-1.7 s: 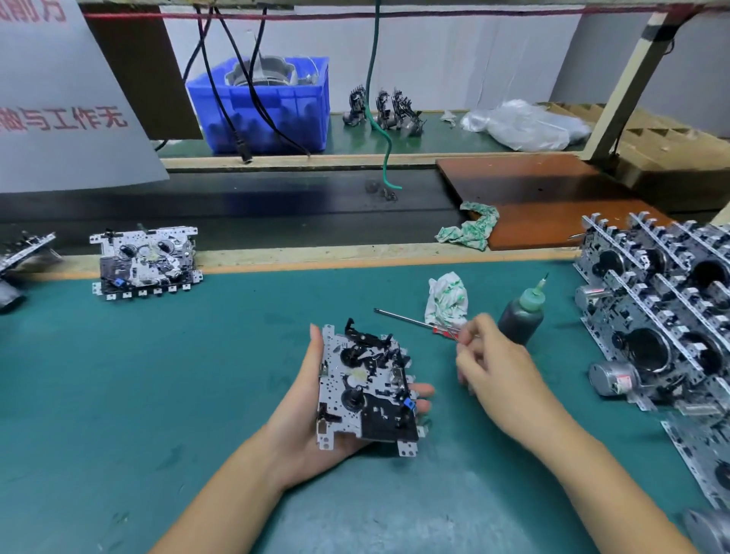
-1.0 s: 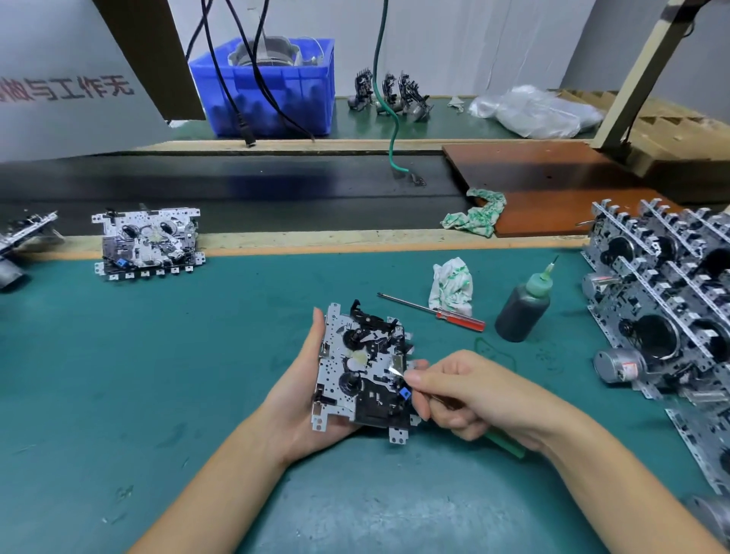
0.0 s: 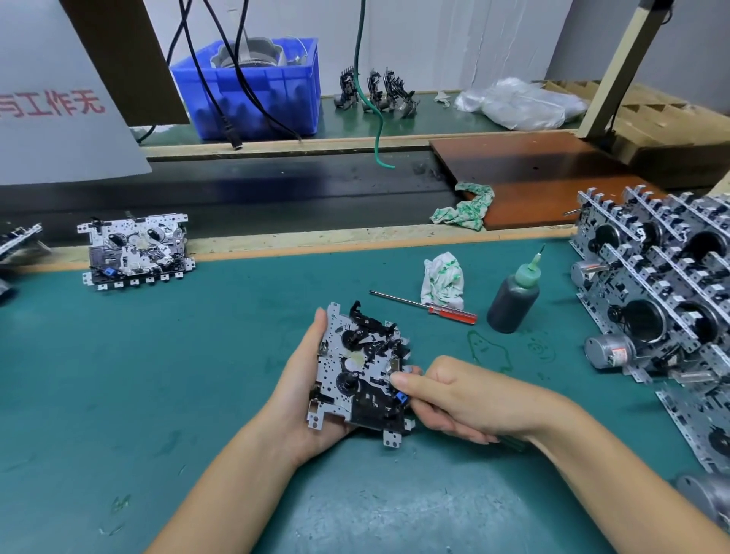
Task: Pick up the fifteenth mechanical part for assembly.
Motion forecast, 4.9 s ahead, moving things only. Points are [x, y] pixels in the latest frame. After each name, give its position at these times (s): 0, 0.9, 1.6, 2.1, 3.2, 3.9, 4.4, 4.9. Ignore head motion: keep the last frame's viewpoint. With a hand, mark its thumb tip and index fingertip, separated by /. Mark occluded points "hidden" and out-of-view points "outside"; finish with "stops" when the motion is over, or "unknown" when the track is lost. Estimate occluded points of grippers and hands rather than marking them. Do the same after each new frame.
metal cassette mechanism: [360, 375] [363, 364] [347, 363] [350, 367] stops
green-handled screwdriver: [473, 423] [465, 376] stops
dark squeeze bottle with green nozzle: [514, 298] [514, 298] [514, 298] [492, 283] [467, 311] [468, 310] [493, 283] [508, 286]
left hand: [332, 308]/[397, 344] [292, 303]/[398, 345] [320, 315]/[387, 334] [323, 319]/[387, 339] [333, 316]/[393, 332] [338, 317]/[395, 333] [324, 315]/[389, 336] [300, 307]/[389, 339]
right hand: [389, 368]/[447, 423] [422, 325]/[389, 357] [437, 306]/[429, 296] [464, 286]/[484, 263] [470, 283]/[456, 307] [468, 284]/[458, 315] [503, 268]/[481, 269] [484, 290]/[514, 265]

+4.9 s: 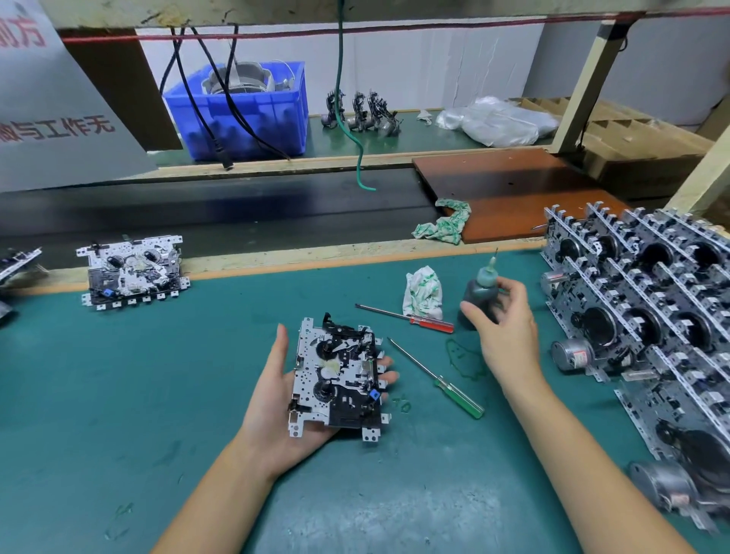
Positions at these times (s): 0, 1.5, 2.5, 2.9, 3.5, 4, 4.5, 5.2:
metal cassette mechanism: [339, 378] [384, 410] [383, 410] [386, 413] [391, 419] [390, 425] stops
left hand: [289, 322]/[373, 349] [358, 402]/[302, 417] [378, 471]/[310, 475] [389, 484]/[317, 475] [379, 504]/[325, 481] [378, 518]/[319, 495] [363, 485]/[297, 498] [383, 505]/[317, 491]
right hand: [460, 301]/[485, 278] [412, 444]/[451, 421] [408, 448]/[457, 440] [412, 452]/[460, 442] [410, 461]/[468, 443] [408, 461]/[468, 440] [418, 487]/[471, 459] [424, 458]/[475, 444]

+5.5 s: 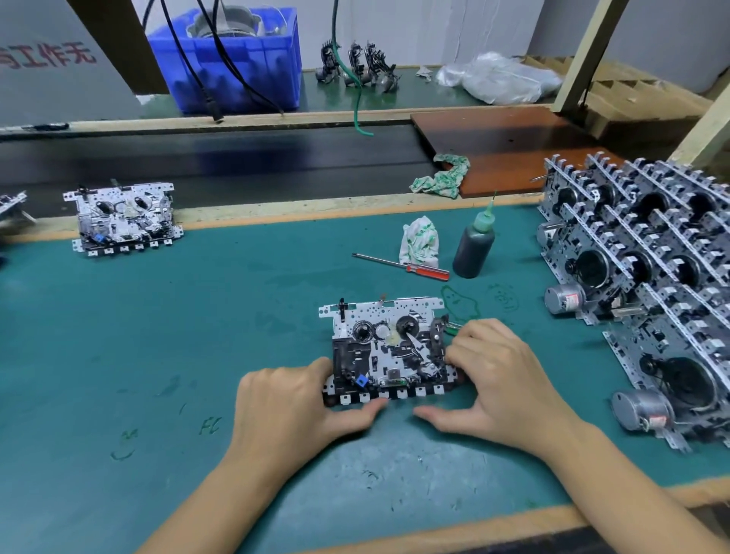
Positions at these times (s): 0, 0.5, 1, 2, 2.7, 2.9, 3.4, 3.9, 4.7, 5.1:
left hand: [380, 398]/[315, 409] [386, 422]/[324, 405] [382, 425]/[326, 412] [389, 405]/[318, 408] [339, 333]/[306, 373] [333, 303]/[287, 370] [368, 315]/[344, 311] [400, 332]/[400, 315] stops
right hand: [411, 397]/[464, 378] [417, 383]/[461, 373] [410, 383]/[465, 371] [410, 389]/[456, 383] [415, 368]/[453, 394] [413, 314]/[455, 391] [411, 356]/[444, 335] [403, 375]/[401, 325] [403, 369]/[398, 324] [424, 378]/[438, 356]

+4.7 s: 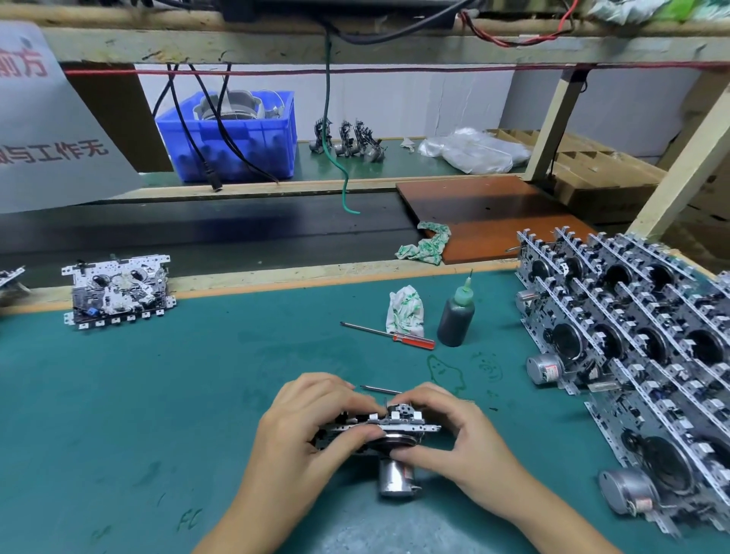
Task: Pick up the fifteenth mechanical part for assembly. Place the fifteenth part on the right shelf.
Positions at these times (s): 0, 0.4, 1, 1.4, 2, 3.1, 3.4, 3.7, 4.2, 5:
metal cassette mechanism: [379, 435] [376, 436] [376, 437] [377, 439] [377, 437] [598, 305] outside outside [684, 257] hidden
left hand: [383, 422]/[381, 402] [383, 422]/[381, 402] [379, 421]/[378, 402] [379, 423]/[376, 407] [378, 418]/[376, 412] [583, 247]/[566, 240] [726, 154]/outside [666, 198]/outside [673, 239]/[684, 218] [653, 193]/[630, 192]
right hand: [387, 453]/[382, 405] [409, 462]/[423, 435] [384, 454]/[382, 416] [384, 451]/[383, 413] [417, 462]/[438, 443] [605, 260]/[662, 285] outside outside [689, 223]/[710, 235] [631, 197]/[646, 197]

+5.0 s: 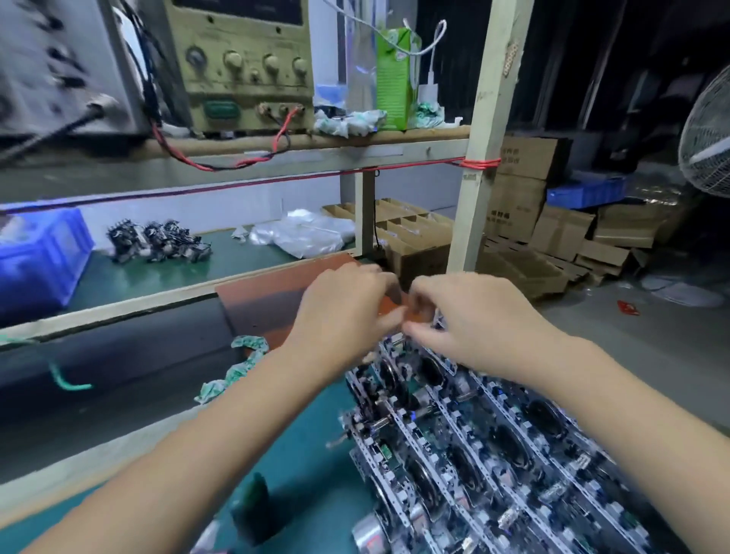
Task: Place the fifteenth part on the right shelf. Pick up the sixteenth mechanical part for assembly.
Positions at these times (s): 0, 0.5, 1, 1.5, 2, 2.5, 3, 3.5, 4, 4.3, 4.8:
left hand: [415, 301]/[402, 296] outside unknown
right hand: [393, 313]/[411, 306] outside unknown

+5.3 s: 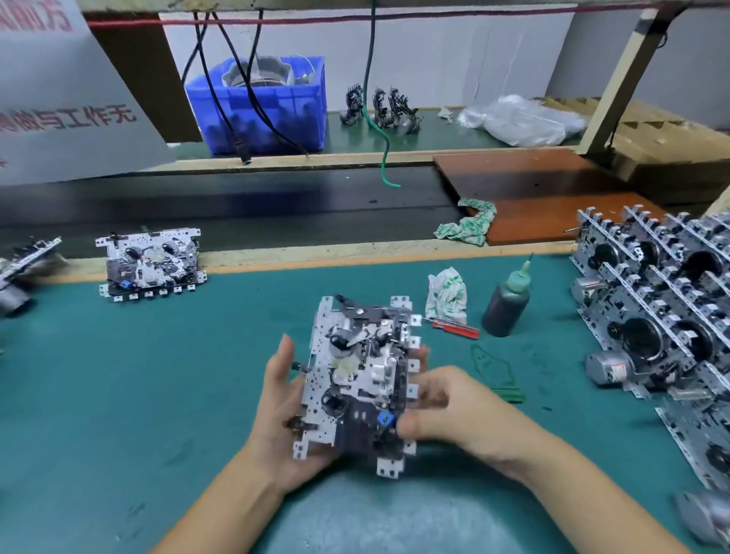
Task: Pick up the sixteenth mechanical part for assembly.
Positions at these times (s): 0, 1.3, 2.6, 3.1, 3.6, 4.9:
green-handled screwdriver: [500, 392] [453, 439] [470, 453] [489, 399] [468, 439] [482, 445]
metal cassette mechanism: [357, 380] [357, 391] [365, 390] [359, 374] [371, 395] [372, 395]
left hand: [310, 335]/[398, 341] [334, 333]/[396, 363] [334, 331]/[399, 357] [294, 318]/[389, 349] [333, 342]/[403, 366] [333, 340]/[401, 363]
right hand: [382, 441]/[365, 418] [391, 395]/[414, 446] [389, 403]/[457, 447] [444, 342]/[448, 377] [400, 390]/[431, 438] [401, 388]/[456, 454]

